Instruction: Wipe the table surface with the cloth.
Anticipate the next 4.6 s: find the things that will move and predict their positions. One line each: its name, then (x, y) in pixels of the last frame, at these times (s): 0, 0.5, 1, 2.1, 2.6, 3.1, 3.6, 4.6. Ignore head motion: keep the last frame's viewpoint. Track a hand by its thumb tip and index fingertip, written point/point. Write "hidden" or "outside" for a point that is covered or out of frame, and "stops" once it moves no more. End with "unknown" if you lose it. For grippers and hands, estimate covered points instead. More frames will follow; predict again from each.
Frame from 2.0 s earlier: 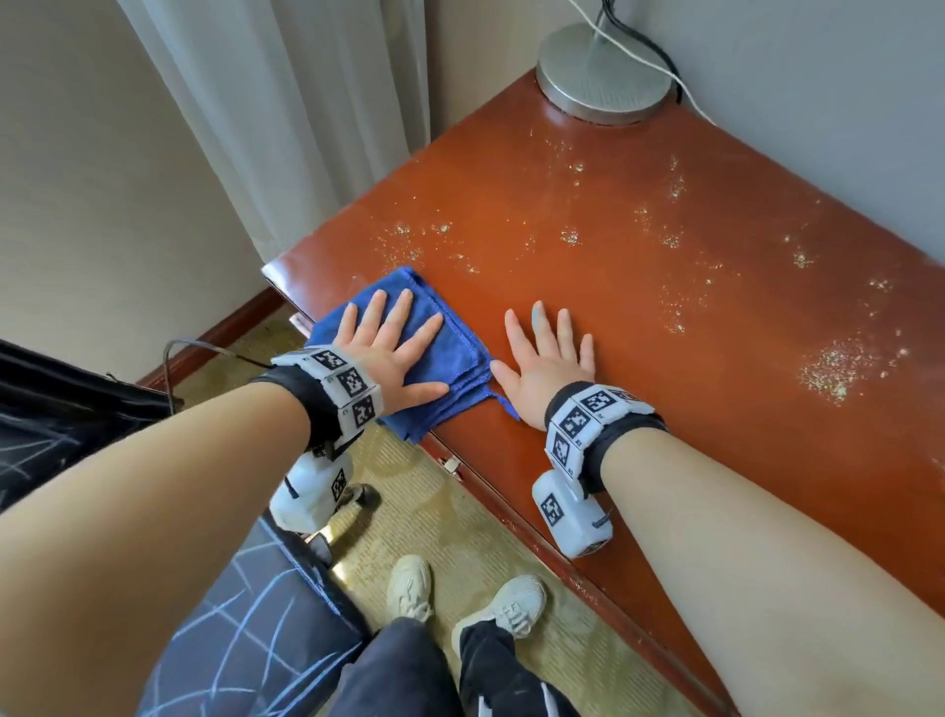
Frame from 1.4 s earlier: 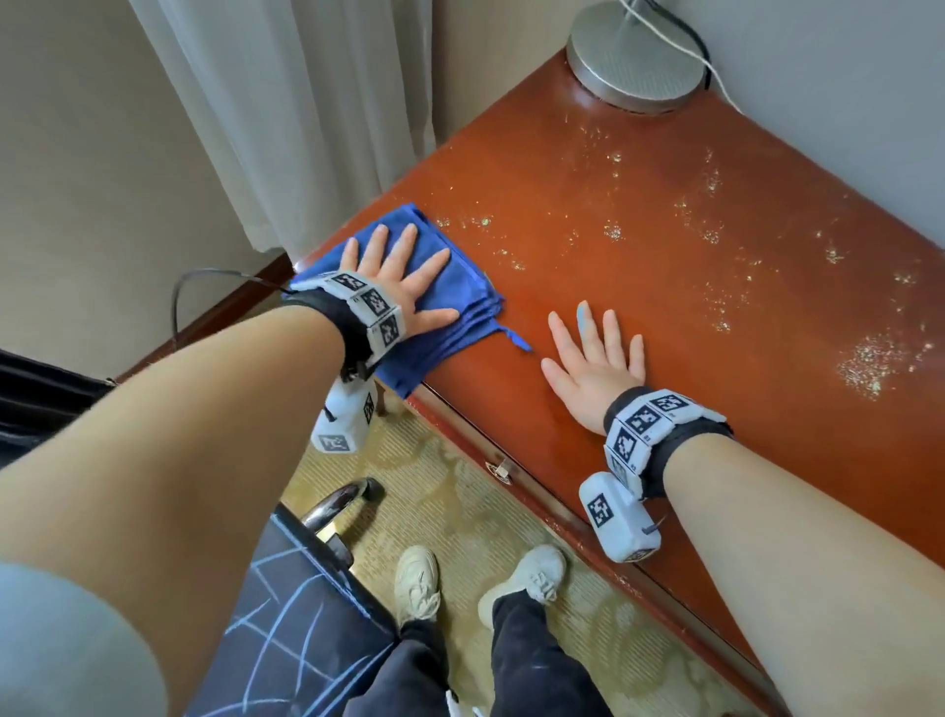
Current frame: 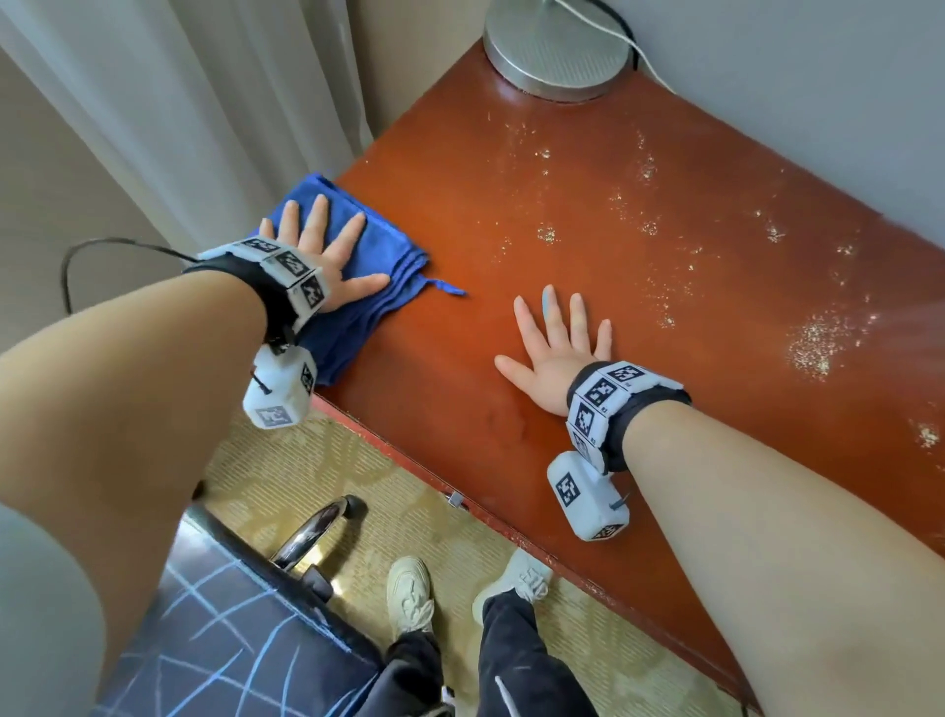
blue folded cloth: (334, 275) (348, 363) (388, 279) (383, 368) (325, 333) (457, 256) (384, 212) (376, 217)
left hand: (389, 279)/(361, 215) (412, 394)/(401, 315) (447, 294)/(432, 225) (455, 399)/(440, 317) (395, 349)/(367, 277) (521, 277)/(511, 210) (436, 213)/(404, 157) (429, 226)/(404, 165)
right hand: (495, 358)/(514, 304) (495, 356)/(515, 304) (497, 357)/(516, 303) (494, 358)/(516, 303) (494, 360)/(512, 303) (529, 361)/(528, 296) (530, 359)/(528, 294) (523, 352)/(532, 283)

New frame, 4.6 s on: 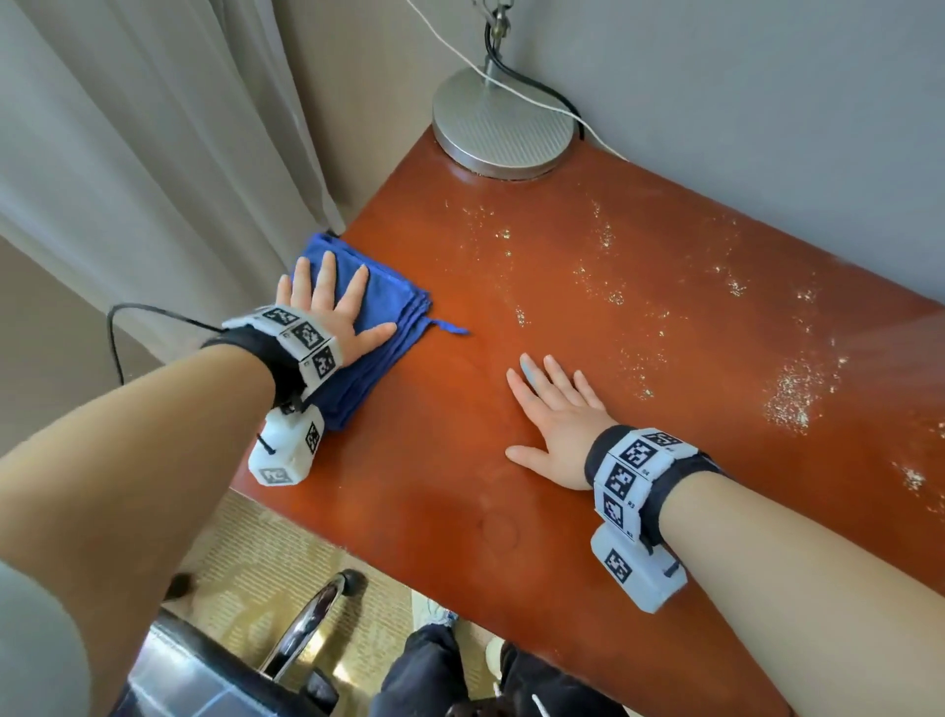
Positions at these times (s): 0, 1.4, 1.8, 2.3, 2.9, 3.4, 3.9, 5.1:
blue folded cloth: (343, 322) (392, 368) (474, 287) (385, 322) (495, 283) (420, 252) (413, 354) (434, 388)
left hand: (397, 326)/(365, 266) (455, 391)/(449, 318) (530, 319)/(527, 254) (443, 336)/(423, 271) (543, 324)/(557, 260) (470, 271)/(454, 214) (481, 372)/(469, 301) (491, 420)/(492, 340)
right hand: (505, 446)/(507, 370) (527, 381)/(543, 315) (526, 380)/(543, 321) (525, 378)/(541, 316) (527, 377)/(545, 328) (528, 378)/(544, 318) stops

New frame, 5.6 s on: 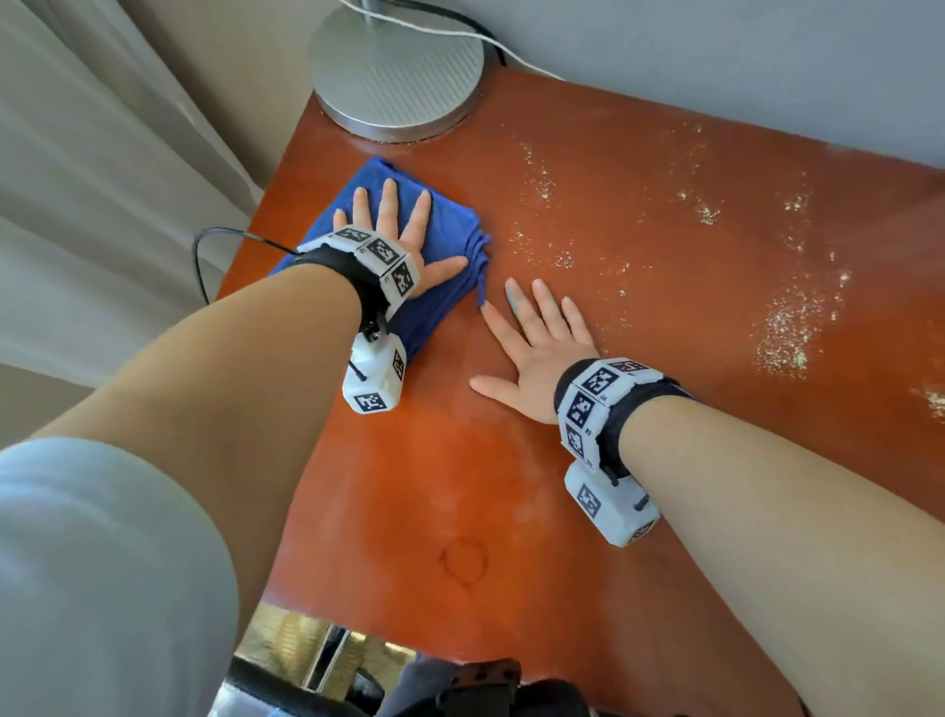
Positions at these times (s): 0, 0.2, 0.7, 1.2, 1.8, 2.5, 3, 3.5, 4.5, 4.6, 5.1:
blue folded cloth: (387, 254) (387, 285) (479, 367) (497, 385) (568, 383) (612, 402) (710, 445) (742, 418) (732, 348) (698, 367) (683, 295)
left hand: (466, 261)/(426, 194) (467, 291)/(432, 223) (558, 397)/(531, 310) (372, 384)/(328, 328) (464, 361)/(416, 302) (465, 360)/(415, 301) (466, 362)/(416, 302) (564, 351)/(511, 284) (561, 350)/(508, 282) (550, 357)/(505, 282) (502, 364)/(423, 260)
right hand: (471, 376)/(485, 303) (469, 378)/(483, 305) (605, 338)/(606, 282) (418, 424)/(409, 345) (485, 424)/(480, 341) (522, 436)/(521, 350) (651, 495)/(615, 388) (675, 429)/(696, 358) (656, 366)/(678, 301) (632, 392)/(644, 319) (619, 318)/(640, 253)

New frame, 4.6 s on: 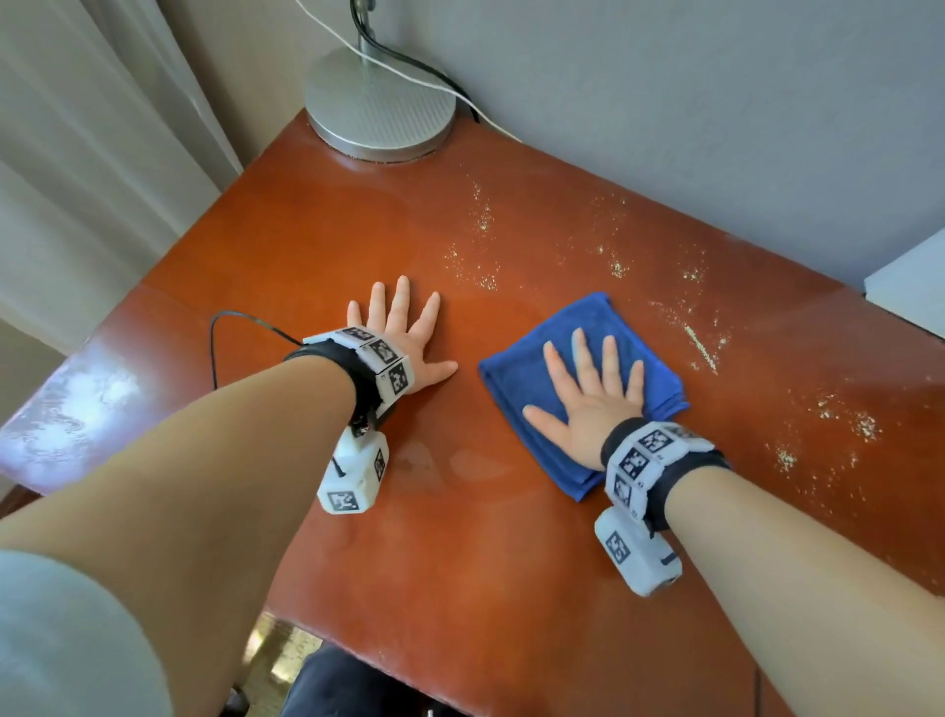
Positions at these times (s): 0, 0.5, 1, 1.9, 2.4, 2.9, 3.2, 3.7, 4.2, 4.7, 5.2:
blue folded cloth: (583, 390) (583, 329) (539, 296) (545, 284) (509, 256) (468, 257) (536, 246) (483, 237) (525, 230) (520, 192) (533, 224)
left hand: (457, 361)/(432, 290) (415, 360)/(365, 259) (416, 360)/(366, 260) (417, 360)/(367, 261) (416, 359)/(366, 261) (416, 361)/(364, 261) (416, 360)/(366, 260) (423, 282)/(368, 194) (434, 282)/(372, 193) (434, 283)/(372, 195) (463, 285)/(424, 191)
right hand: (522, 403)/(547, 344) (525, 339)/(555, 290) (483, 307)/(510, 260) (487, 285)/(526, 248) (457, 260)/(484, 224) (415, 280)/(424, 233) (487, 256)/(509, 219) (435, 251)/(447, 211) (476, 237)/(493, 201) (477, 191)/(499, 161) (488, 236)/(503, 197)

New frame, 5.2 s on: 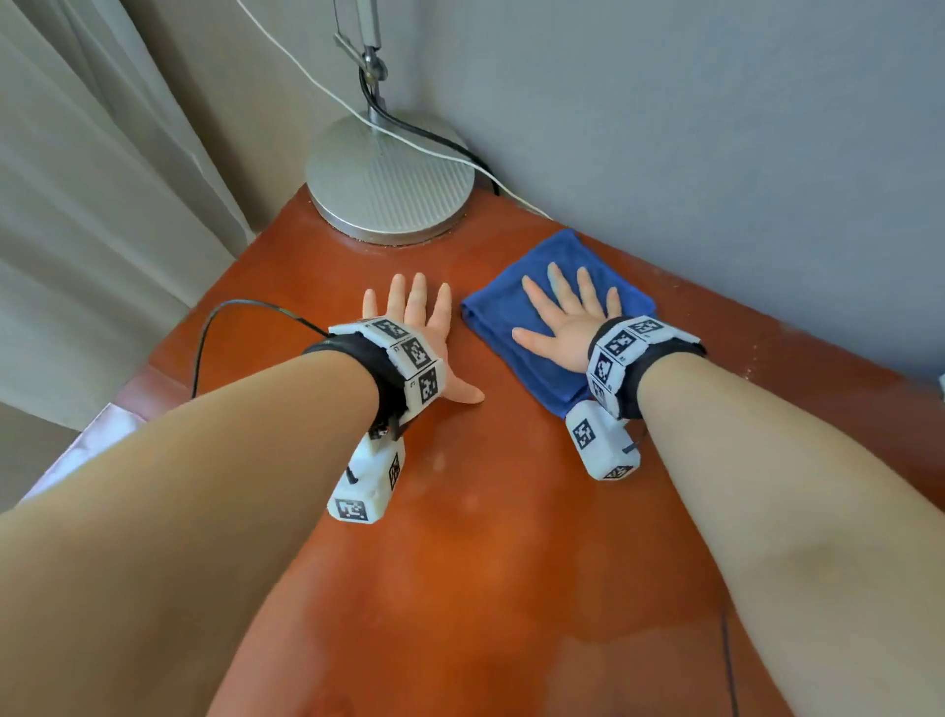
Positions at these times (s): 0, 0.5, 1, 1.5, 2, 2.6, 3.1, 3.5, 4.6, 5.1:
blue folded cloth: (561, 316) (629, 348) (657, 319) (557, 280) (611, 357) (651, 322) (683, 340) (628, 345) (781, 502) (732, 432)
left hand: (482, 394)/(438, 281) (533, 405)/(466, 290) (531, 404)/(467, 290) (533, 395)/(462, 288) (534, 397)/(465, 288) (531, 404)/(468, 290) (530, 404)/(466, 289) (532, 404)/(468, 290) (618, 468)/(581, 345) (616, 470)/(581, 345)
right hand: (510, 333)/(526, 282) (569, 351)/(598, 304) (606, 313)/(637, 275) (512, 289)/(520, 251) (561, 367)/(575, 319) (596, 315)/(634, 280) (625, 340)/(654, 297) (573, 353)/(595, 306) (721, 509)/(742, 446) (667, 439)/(698, 383)

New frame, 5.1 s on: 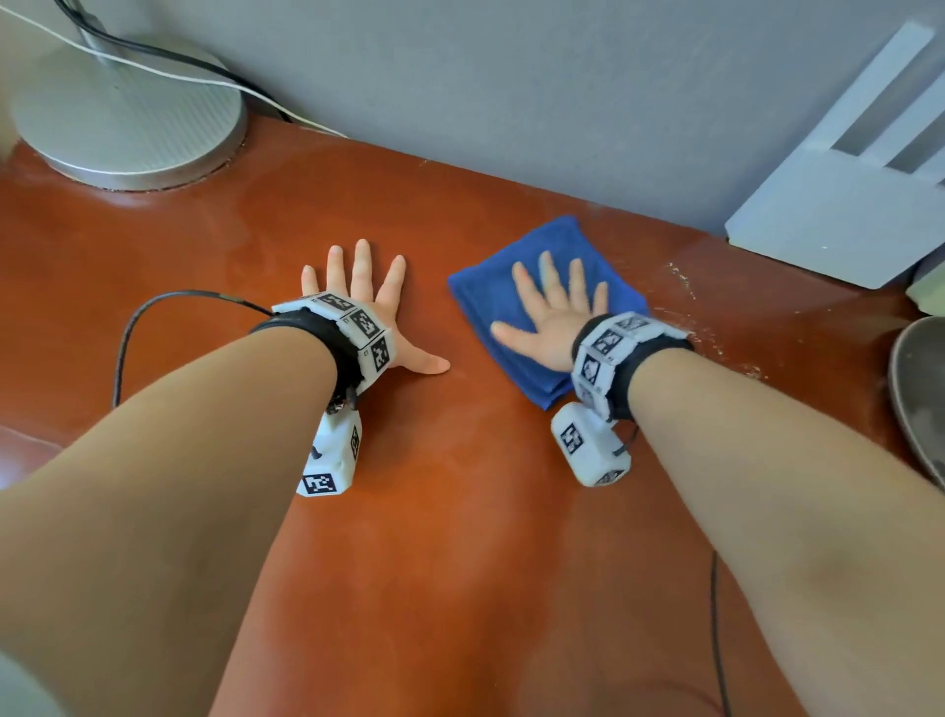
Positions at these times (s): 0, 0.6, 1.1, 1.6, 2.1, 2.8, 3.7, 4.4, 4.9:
blue folded cloth: (549, 306) (654, 309) (579, 254) (576, 306) (617, 258) (581, 263) (703, 307) (660, 295) (616, 256)
left hand: (449, 368)/(395, 256) (505, 355)/(453, 242) (504, 358)/(453, 243) (508, 351)/(451, 242) (508, 352)/(451, 240) (508, 354)/(451, 241) (563, 354)/(522, 246) stops
right hand: (491, 327)/(516, 269) (597, 305)/(636, 269) (531, 258)/(553, 217) (529, 321)/(536, 272) (570, 253)/(598, 223) (532, 271)/(549, 232) (652, 294)/(691, 273) (617, 302)/(631, 265) (575, 256)/(592, 221)

